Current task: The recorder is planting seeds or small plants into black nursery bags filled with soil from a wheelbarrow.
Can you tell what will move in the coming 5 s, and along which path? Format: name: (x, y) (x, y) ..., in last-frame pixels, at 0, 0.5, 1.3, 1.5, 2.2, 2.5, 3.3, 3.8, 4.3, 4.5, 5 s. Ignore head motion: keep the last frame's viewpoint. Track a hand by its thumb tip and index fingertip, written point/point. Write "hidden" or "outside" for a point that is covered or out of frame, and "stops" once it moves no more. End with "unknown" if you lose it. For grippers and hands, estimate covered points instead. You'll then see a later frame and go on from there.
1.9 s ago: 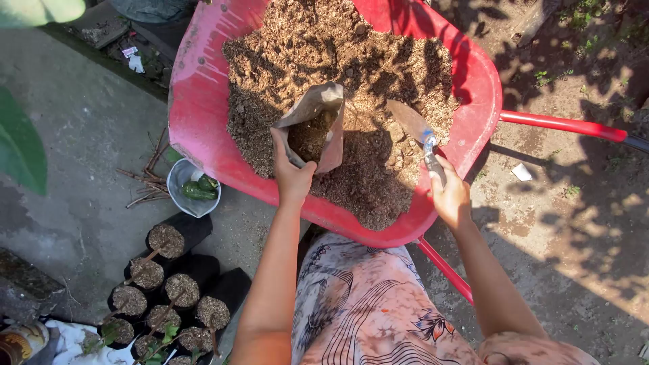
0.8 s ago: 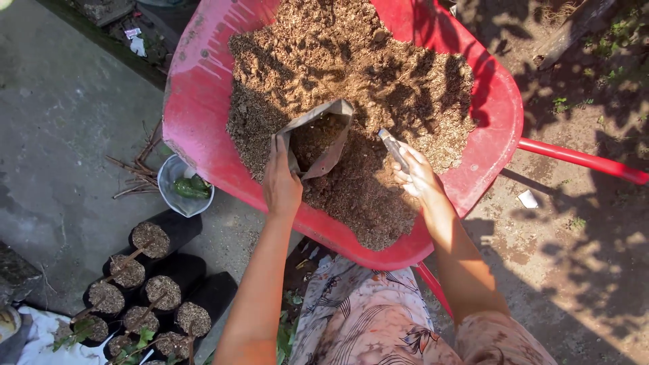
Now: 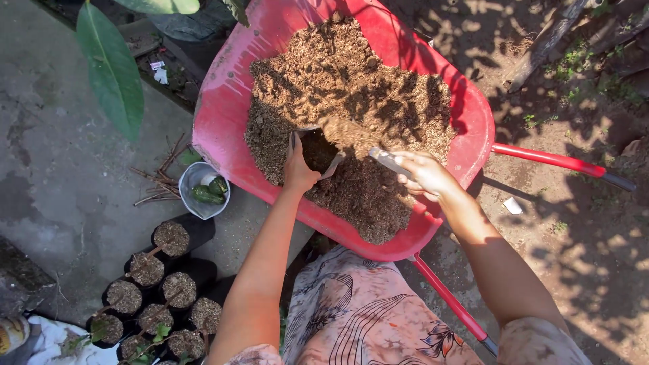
grey plastic nursery bag: (318, 151) (307, 156) (297, 144) (300, 143) (365, 119) (372, 129) (380, 127) stops
metal garden trowel: (369, 149) (373, 134) (360, 148) (362, 146) (433, 153) (437, 166) (419, 162) (329, 174) (326, 147) (329, 155) (352, 173)
left hand: (317, 176)/(294, 130) (298, 179)/(267, 142) (284, 168)/(252, 136) (291, 164)/(257, 132) (362, 144)/(333, 111) (357, 158)/(349, 118) (319, 188)/(304, 161) (302, 218)/(286, 195) (299, 231)/(286, 212) (302, 229)/(289, 208) (315, 227)/(304, 202)
right hand: (399, 161)/(388, 155) (395, 169)/(393, 154) (368, 152)/(363, 151) (379, 155)/(371, 154) (455, 176)/(445, 170) (462, 190)/(451, 184) (446, 204)/(441, 192) (341, 184)/(343, 196) (328, 150)/(326, 155) (333, 160)/(331, 164) (369, 190)/(365, 192)

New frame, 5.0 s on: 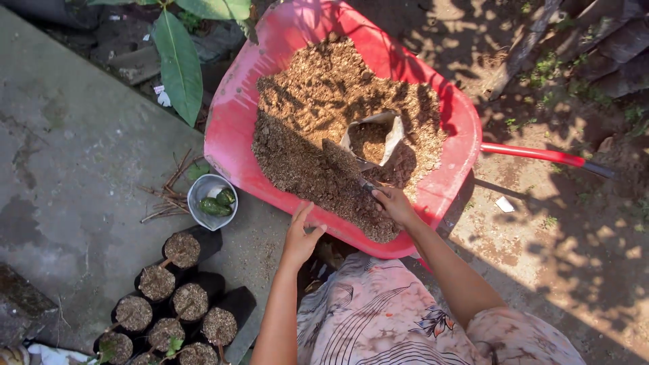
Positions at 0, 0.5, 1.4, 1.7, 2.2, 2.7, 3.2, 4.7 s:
metal garden trowel: (357, 175) (408, 148) (381, 204) (358, 188) (343, 188) (341, 187) (337, 183) (428, 197)
left hand: (325, 228)/(313, 204) (345, 216)/(334, 190) (323, 225)/(310, 204) (317, 238)/(304, 218) (320, 243)/(308, 224) (319, 242)/(307, 224) (317, 245)/(305, 224) (328, 229)/(318, 206)
right hand: (374, 192)/(370, 194) (418, 161)/(423, 170) (391, 216)/(392, 217) (367, 199)/(368, 203) (344, 192)/(345, 194) (344, 193)/(345, 193) (345, 191)/(342, 192) (443, 214)/(446, 217)

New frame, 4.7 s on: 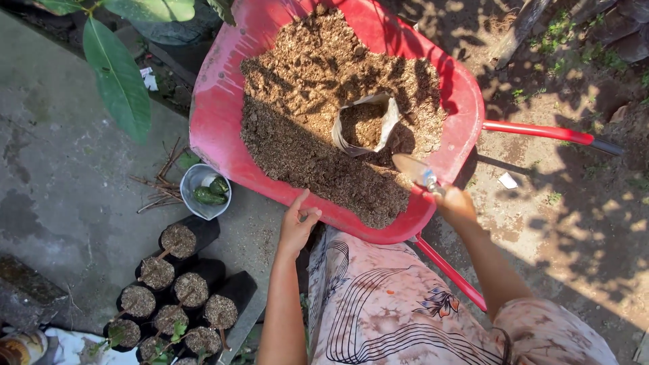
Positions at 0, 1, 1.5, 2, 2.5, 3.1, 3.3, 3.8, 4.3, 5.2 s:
metal garden trowel: (421, 174) (335, 165) (327, 168) (356, 181) (382, 143) (409, 185) (372, 184) (342, 162) (323, 160) (385, 159)
left hand: (319, 213)/(308, 191) (313, 237)/(299, 219) (312, 233)/(300, 213) (315, 231)/(305, 206) (321, 228)/(312, 203) (323, 222)/(313, 199) (323, 225)/(312, 204) (314, 242)/(301, 224) (314, 243)/(302, 223) (317, 234)/(308, 210)
right hand: (437, 192)/(441, 194) (337, 168)/(338, 169) (334, 175)/(332, 178) (374, 197)/(368, 196) (395, 158)/(400, 157) (421, 205)/(425, 203) (380, 198)/(383, 199) (342, 164)/(343, 164) (330, 168)/(327, 168) (399, 172)/(400, 184)

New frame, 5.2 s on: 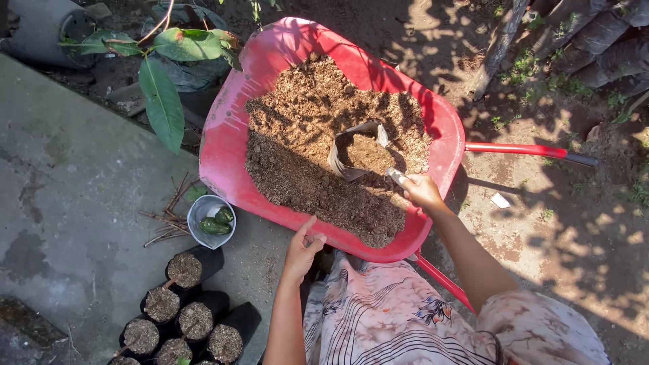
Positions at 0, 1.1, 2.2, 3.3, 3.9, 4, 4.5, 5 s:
metal garden trowel: (385, 167) (361, 149) (402, 202) (343, 197) (357, 205) (366, 201) (383, 160) (365, 165)
left hand: (324, 240)/(315, 217) (323, 242)/(314, 219) (338, 236)/(329, 215) (327, 246)/(316, 228) (326, 241)/(318, 219) (326, 243)/(318, 220) (325, 245)/(317, 223) (328, 248)/(319, 226)
right hand: (399, 178)/(401, 190) (379, 163)/(365, 155) (412, 217)/(413, 213) (349, 203)/(346, 203) (373, 214)/(366, 212) (381, 211)/(377, 211) (384, 178)/(387, 173) (381, 177)/(377, 173)

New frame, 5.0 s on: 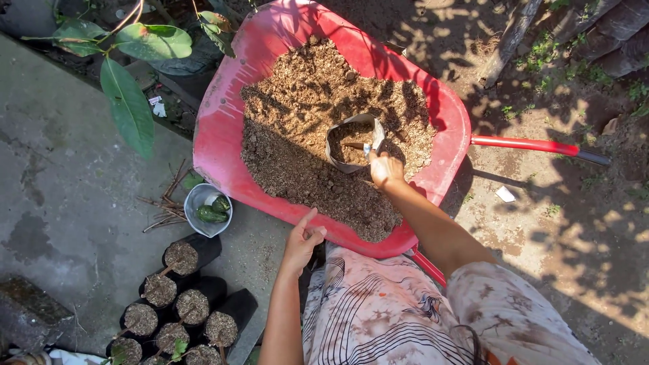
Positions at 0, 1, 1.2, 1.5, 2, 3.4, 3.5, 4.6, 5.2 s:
metal garden trowel: (363, 148) (375, 182) (368, 181) (355, 178) (351, 192) (382, 208) (364, 215) (308, 171) (332, 187)
left hand: (324, 232)/(316, 210) (322, 235)/(312, 216) (323, 237)/(314, 219) (324, 238)/(314, 221) (328, 237)/(319, 217) (315, 235)/(308, 215) (315, 238)/(309, 219) (304, 241)/(294, 226) (308, 239)/(300, 220)
right hand: (380, 160)/(376, 157) (380, 194)/(381, 193) (372, 192)/(374, 191) (355, 181)/(354, 180) (363, 198)/(358, 195) (407, 226)/(401, 223) (388, 226)/(387, 234) (307, 173)/(306, 175) (336, 196)/(336, 201)

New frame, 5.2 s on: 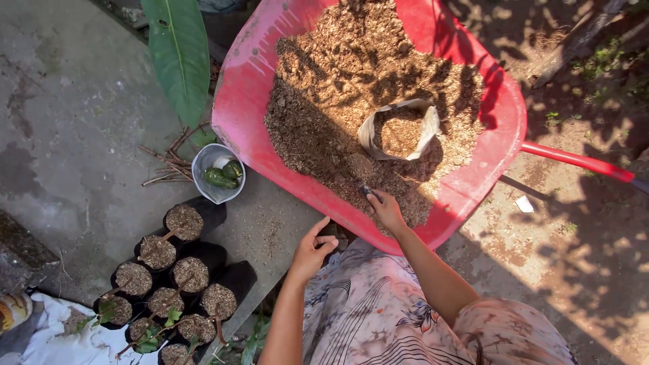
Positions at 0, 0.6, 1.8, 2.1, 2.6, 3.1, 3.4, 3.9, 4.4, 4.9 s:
grey plastic nursery bag: (399, 131) (399, 131) (401, 141) stops
metal garden trowel: (364, 186) (420, 190) (446, 155) (472, 148) (473, 140) (461, 139) (425, 156) (429, 141) (431, 131) (443, 134)
left hand: (336, 243)/(328, 219) (336, 244)/(330, 219) (390, 163)/(386, 173) (384, 165)/(380, 172) (383, 164)/(383, 169) (380, 162)/(380, 169) stops
right hand: (368, 196)/(365, 200) (433, 210)/(428, 215) (465, 193)/(464, 174) (502, 189)/(495, 169) (503, 171)/(491, 156) (493, 162)/(476, 150) (444, 170)/(432, 156) (451, 156)/(437, 148) (456, 143)/(442, 142) (476, 157)/(456, 147)

